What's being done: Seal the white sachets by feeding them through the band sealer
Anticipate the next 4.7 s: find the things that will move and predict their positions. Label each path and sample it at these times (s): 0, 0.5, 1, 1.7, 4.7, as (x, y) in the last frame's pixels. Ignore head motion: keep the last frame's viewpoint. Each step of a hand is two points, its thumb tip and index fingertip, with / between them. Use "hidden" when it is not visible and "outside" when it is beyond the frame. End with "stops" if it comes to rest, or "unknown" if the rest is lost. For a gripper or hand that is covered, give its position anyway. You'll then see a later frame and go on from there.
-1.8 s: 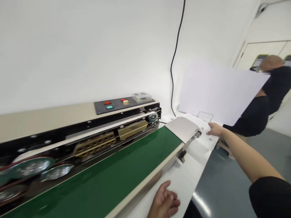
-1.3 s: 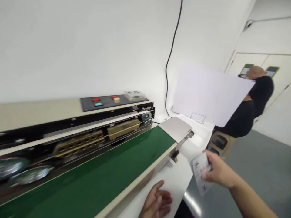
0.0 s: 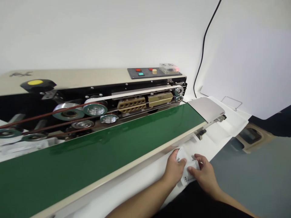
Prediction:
white sachet: hidden (196, 175) (224, 188) (196, 179) (205, 156)
right hand: (190, 166)/(195, 162) (197, 170)/(201, 171) (234, 187)/(204, 162) (200, 194)/(188, 168) (213, 155)/(204, 144)

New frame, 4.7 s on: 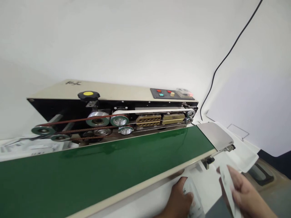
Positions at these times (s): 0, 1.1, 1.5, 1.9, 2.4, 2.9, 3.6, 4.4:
stack of white sachets: (193, 197) (187, 190) (191, 195) (194, 203) (194, 207) (191, 197) (193, 192) (194, 200)
white sachet: (229, 190) (192, 123) (187, 125) (176, 130) stops
left hand: (190, 196)/(193, 181) (190, 197)/(194, 179) (190, 199)/(195, 181) (194, 201)/(195, 183) (198, 200)/(194, 185) (195, 194)/(193, 182) (204, 200)/(193, 181) (201, 197)/(194, 185)
right hand: (230, 192)/(217, 176) (195, 122)/(195, 123) (194, 124)/(194, 123) (203, 188)/(205, 173) outside/(197, 198) (192, 213)/(193, 184) (194, 199)/(197, 186) (214, 193)/(216, 186)

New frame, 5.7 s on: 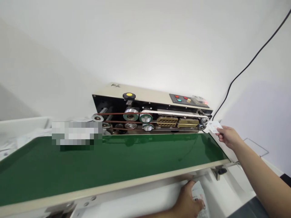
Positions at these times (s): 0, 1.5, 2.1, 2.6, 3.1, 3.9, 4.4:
stack of white sachets: (200, 197) (203, 206) (200, 197) stops
white sachet: (214, 127) (191, 130) stops
white sachet: hidden hidden hidden (229, 203) (242, 156) (211, 129) (205, 129)
left hand: (202, 205)/(202, 187) (201, 196)/(198, 181) (198, 184)/(199, 185) (197, 185)/(199, 186) (200, 184)/(199, 184) (198, 184)/(197, 183) (198, 182)/(198, 183)

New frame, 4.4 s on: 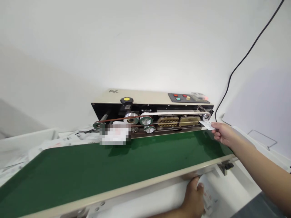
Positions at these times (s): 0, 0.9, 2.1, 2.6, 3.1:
white sachet: (207, 125) (190, 128) stops
white sachet: hidden hidden (218, 205) (248, 147) (214, 124)
left hand: (205, 179)/(205, 179) (206, 180)/(208, 180) (214, 188)/(213, 195) (212, 183)/(210, 192) (211, 182)/(208, 190)
right hand: (210, 125)/(211, 124) (220, 188)/(220, 182) (221, 205)/(223, 213) (252, 149)/(252, 149) (218, 124)/(221, 123)

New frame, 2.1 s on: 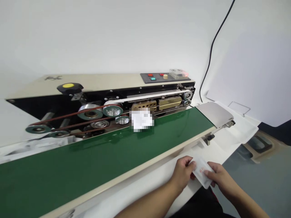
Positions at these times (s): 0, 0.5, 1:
white sachet: (202, 171) (227, 119) (198, 102)
right hand: (204, 171)/(206, 176) (231, 121)/(231, 120) (201, 102)/(203, 100)

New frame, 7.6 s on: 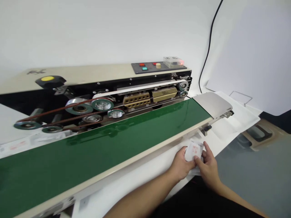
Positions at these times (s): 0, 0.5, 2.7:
stack of white sachets: (194, 156) (197, 162) hidden
left hand: (200, 162)/(195, 151) (198, 168)/(197, 153) unknown
right hand: (195, 155)/(203, 142) (196, 151)/(197, 149) (196, 91)/(197, 95)

